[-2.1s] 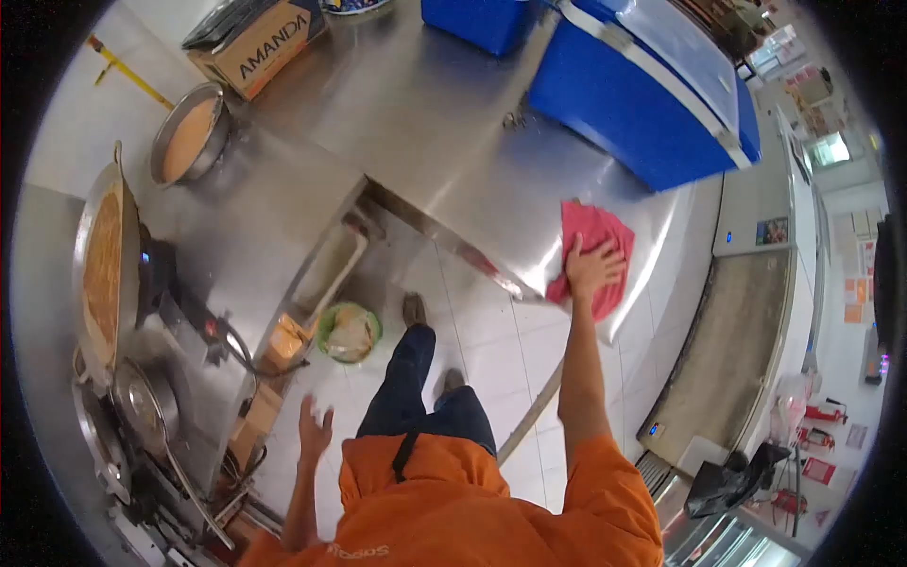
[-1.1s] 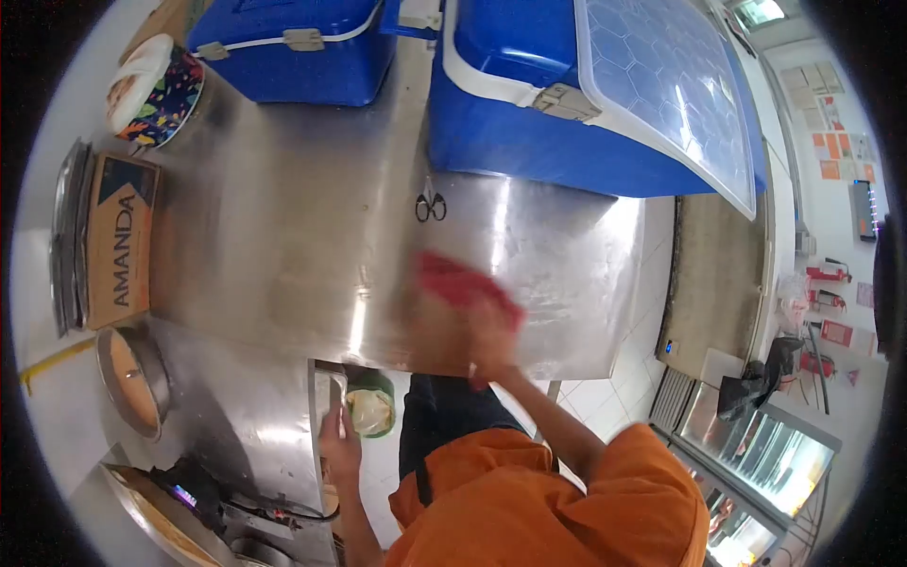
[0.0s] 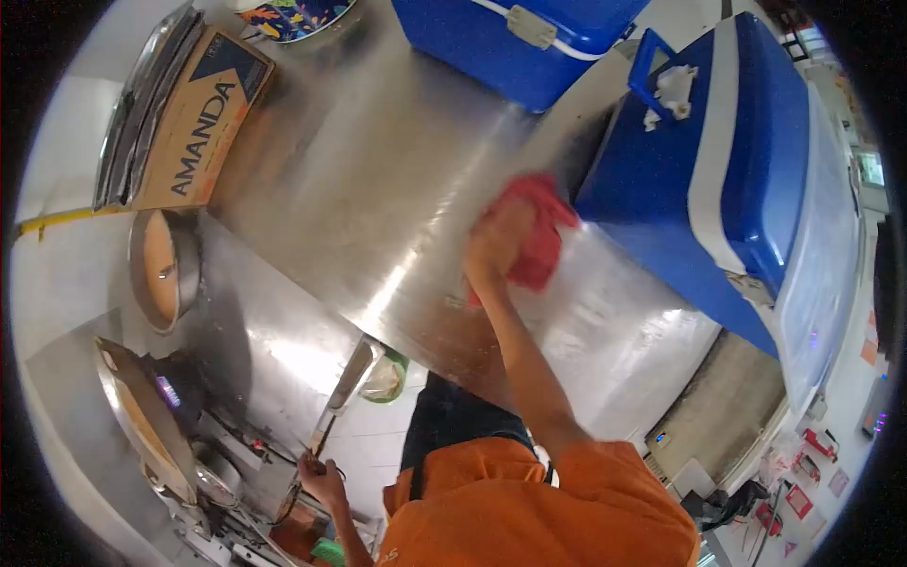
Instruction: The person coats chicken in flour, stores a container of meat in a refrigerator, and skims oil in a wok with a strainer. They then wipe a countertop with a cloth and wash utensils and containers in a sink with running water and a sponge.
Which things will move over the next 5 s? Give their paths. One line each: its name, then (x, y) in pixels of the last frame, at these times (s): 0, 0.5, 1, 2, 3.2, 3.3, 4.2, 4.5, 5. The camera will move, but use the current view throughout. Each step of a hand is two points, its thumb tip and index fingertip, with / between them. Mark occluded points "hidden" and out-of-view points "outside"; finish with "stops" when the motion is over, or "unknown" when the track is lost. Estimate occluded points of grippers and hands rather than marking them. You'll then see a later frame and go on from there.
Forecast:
red cleaning cloth: (524, 234) (438, 294) (487, 332) (558, 299) (257, 405) (283, 420) (294, 328) (248, 251) (278, 436)
black-handled scissors: (312, 461) (383, 176) (443, 177) stops
left hand: (325, 463)/(308, 451) (404, 188)/(371, 163) (374, 377)/(352, 365) (319, 476)/(314, 471) (484, 536)/(476, 537) (490, 533)/(482, 535) (489, 513)/(480, 513) (492, 511)/(486, 511) (481, 507)/(477, 508)
right hand: (486, 212)/(517, 201) (442, 324)/(435, 300) (445, 342)/(464, 321) (534, 293)/(558, 275) (274, 418)/(264, 421) (301, 423)/(289, 429) (299, 336)/(286, 320) (240, 271)/(234, 254) (294, 438)/(283, 440)

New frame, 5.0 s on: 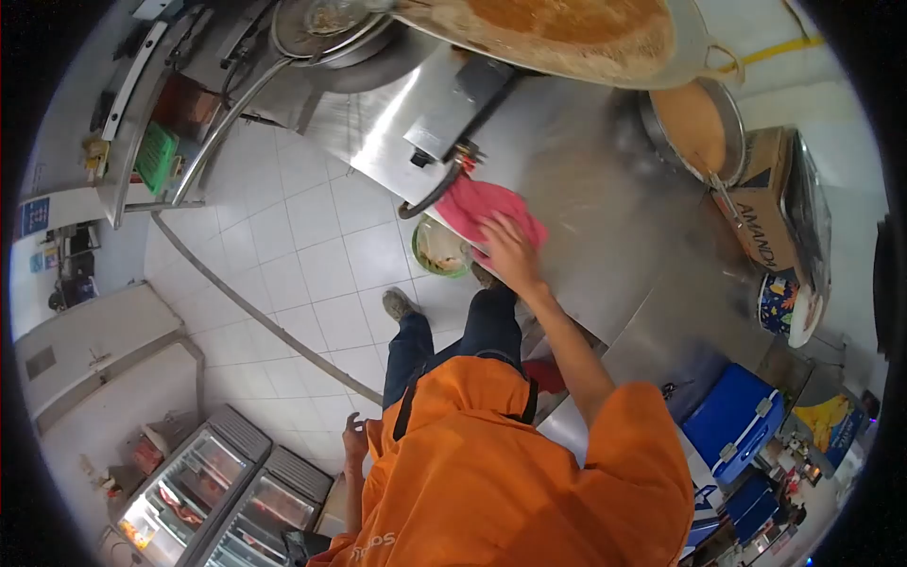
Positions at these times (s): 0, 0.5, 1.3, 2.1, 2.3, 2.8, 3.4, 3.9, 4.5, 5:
red cleaning cloth: (489, 214) (462, 260) (280, 79) (114, 163) (101, 177) (102, 188) hidden hidden hidden hidden
left hand: (367, 422)/(357, 413) (329, 421)/(324, 416) (218, 345)/(217, 343) (149, 281)/(152, 283) (134, 279)/(134, 281) (128, 304)/(132, 306) (100, 280)/(101, 282) (81, 250)/(82, 251) (92, 252)/(94, 254) (62, 219)/(62, 219)
right hand: (492, 242)/(488, 224) (488, 249)/(491, 234) (270, 77)/(275, 66) (110, 153)/(115, 145) (98, 176)/(102, 169) (103, 197)/(102, 189) (110, 219)/(110, 210) (96, 219)/(99, 218) (65, 208)/(67, 203) (63, 193)/(64, 191)

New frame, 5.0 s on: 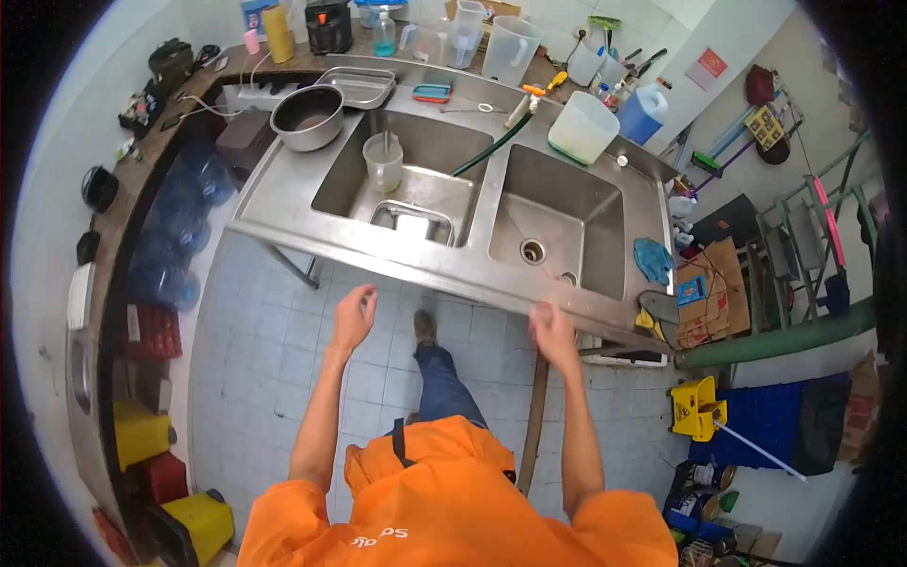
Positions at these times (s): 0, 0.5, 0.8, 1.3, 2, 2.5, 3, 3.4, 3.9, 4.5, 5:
metal wire whisk: (385, 145) (385, 145) (385, 145) (377, 156) (426, 151) (435, 182) (442, 176) (438, 202) (437, 182) (439, 167) (413, 192)
yellow sponge: hidden hidden hidden hidden hidden hidden hidden (576, 103) (547, 103) (504, 105) (411, 188)
left hand: (375, 302)/(373, 295) (368, 210)/(368, 206) (407, 141)/(406, 142) (380, 164)/(377, 163) (424, 164)/(425, 174) (430, 195)/(433, 205) (440, 179)/(446, 190) (446, 200)/(427, 203) (440, 178)/(438, 194) (436, 165)/(436, 170) (399, 179)/(421, 191)
right hand: (533, 316)/(540, 309) (534, 92)/(547, 104) (531, 93)/(539, 99) (534, 101)/(541, 102) (535, 105)/(537, 99) (435, 180)/(444, 186) (435, 188)/(439, 184) (590, 99)/(590, 101) (573, 137)/(572, 135) (491, 97)/(502, 102) (414, 183)/(420, 178)

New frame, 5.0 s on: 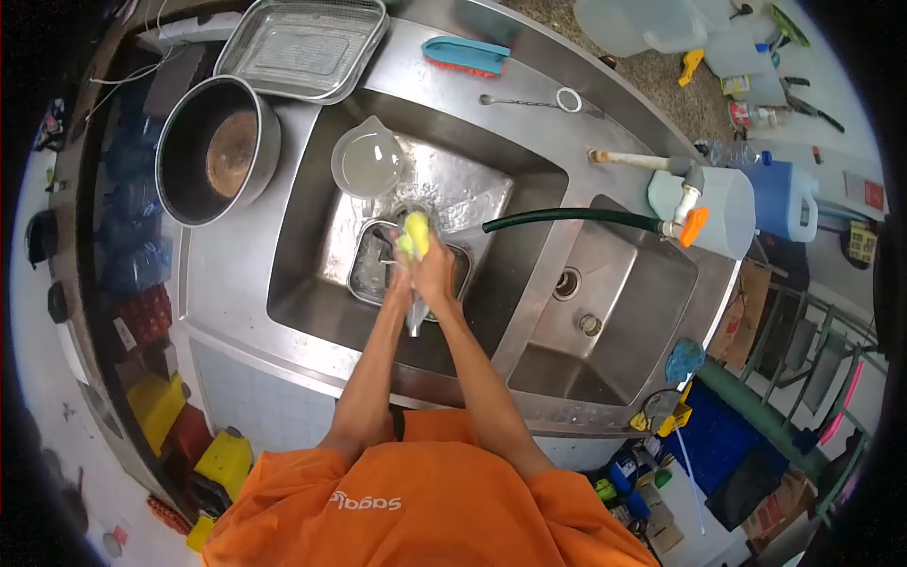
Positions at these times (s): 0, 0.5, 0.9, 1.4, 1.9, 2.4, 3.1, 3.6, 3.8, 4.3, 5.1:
metal wire whisk: (415, 262) (425, 256) (405, 246) (367, 227) (380, 182) (439, 189) (392, 351) (445, 355) (458, 352) (438, 336) (422, 312)
small clear plastic measuring jug: (368, 162) (368, 162) (368, 162) (368, 162) (399, 165) (359, 209) (398, 338) (396, 337) (407, 329) (394, 325) (407, 323)
yellow sponge: (414, 237) (445, 239) (446, 225) (484, 269) (475, 298) (478, 309) (444, 284) (412, 303) (411, 309) (433, 285) (434, 293)
left hand: (394, 230)/(429, 241) (412, 242)/(408, 279) (420, 255)/(397, 246) (378, 210)/(368, 208) (395, 175)/(388, 189) (436, 205)/(432, 193) (411, 361)/(404, 353) (443, 378)/(433, 364) (446, 375)/(432, 362) (438, 361)/(422, 356) (433, 341)/(423, 336)
right hand: (418, 244)/(429, 227) (443, 225)/(431, 225) (436, 224)/(444, 208) (489, 253)/(473, 254) (478, 280)/(461, 282) (472, 300)/(483, 285) (448, 305)/(450, 284) (434, 320)/(437, 304) (434, 320)/(438, 306) (438, 304)/(436, 296) (420, 312)/(421, 306)

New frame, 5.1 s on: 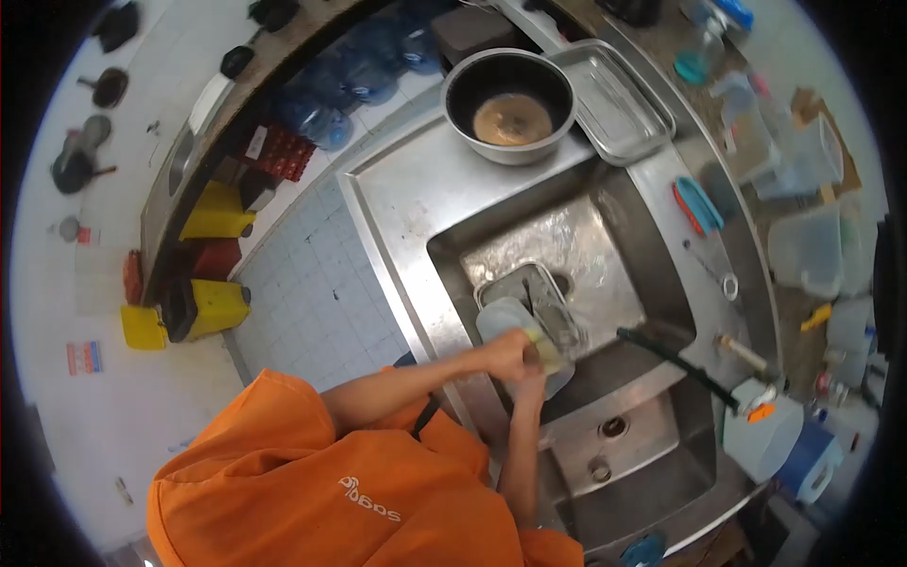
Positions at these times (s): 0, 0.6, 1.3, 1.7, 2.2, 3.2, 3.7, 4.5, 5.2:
metal wire whisk: (546, 344) (548, 350) (535, 376) (526, 330) (526, 380) (535, 355) (542, 245) (543, 229) (606, 309)
small clear plastic measuring jug: (522, 344) (525, 337) (534, 341) (541, 335) (534, 334) (557, 314) (597, 312) (625, 267) (625, 267)
yellow sponge: (540, 347) (511, 324) (519, 338) (578, 359) (480, 316) (520, 311) (609, 357) hidden hidden
left hand: (536, 371)/(528, 362) (538, 370)/(531, 362) (525, 388)/(526, 376) (534, 349)/(514, 352) (513, 390)/(517, 380) (531, 363)/(534, 357) (563, 283)/(549, 290) (561, 242)/(553, 242) (612, 307)/(598, 303)
right hand: (523, 349)/(523, 347) (517, 353)/(519, 351) (511, 345)/(514, 343) (584, 359)/(601, 358) (495, 348)/(503, 331) (542, 336)/(532, 326) (622, 356)/(619, 341) (656, 386)/(660, 382) (605, 317)/(590, 305)

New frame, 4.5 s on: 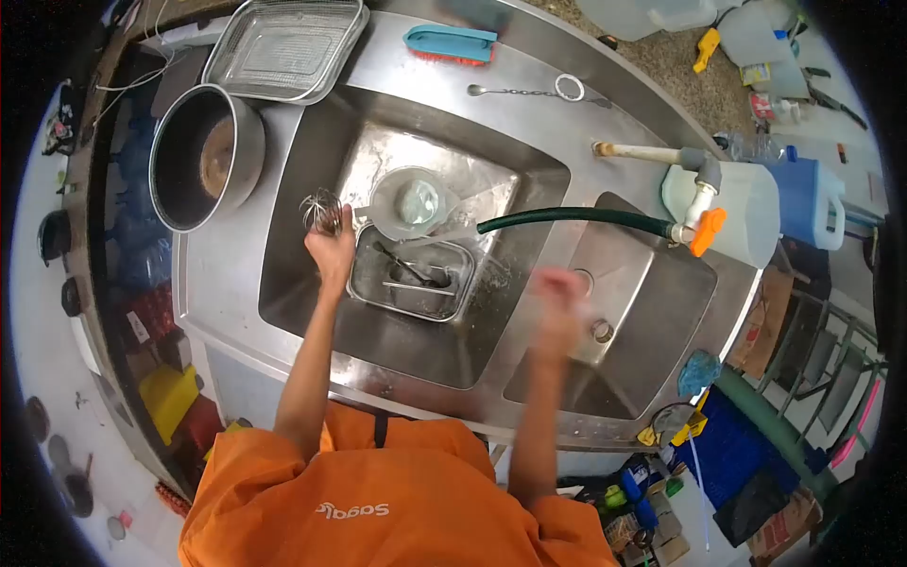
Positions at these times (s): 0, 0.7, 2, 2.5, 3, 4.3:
metal wire whisk: (323, 215) (458, 213) (442, 214) (317, 218) (353, 205) (431, 191)
small clear plastic measuring jug: (411, 204) (411, 204) (411, 204) (411, 204) (366, 201) (350, 232)
green hose: (574, 213) (574, 213) (574, 213) (568, 195) (568, 194) (559, 205)
left hand: (347, 210)/(345, 214) (458, 211)/(449, 212) (449, 235)/(449, 241) (334, 221)/(332, 230) (361, 225)/(362, 233) (413, 214)/(399, 215)
right hand: (543, 283)/(544, 274) (461, 223)/(443, 221) (452, 231)/(446, 242) (477, 187)/(495, 179) (462, 178)/(483, 180) (459, 197)/(453, 227)

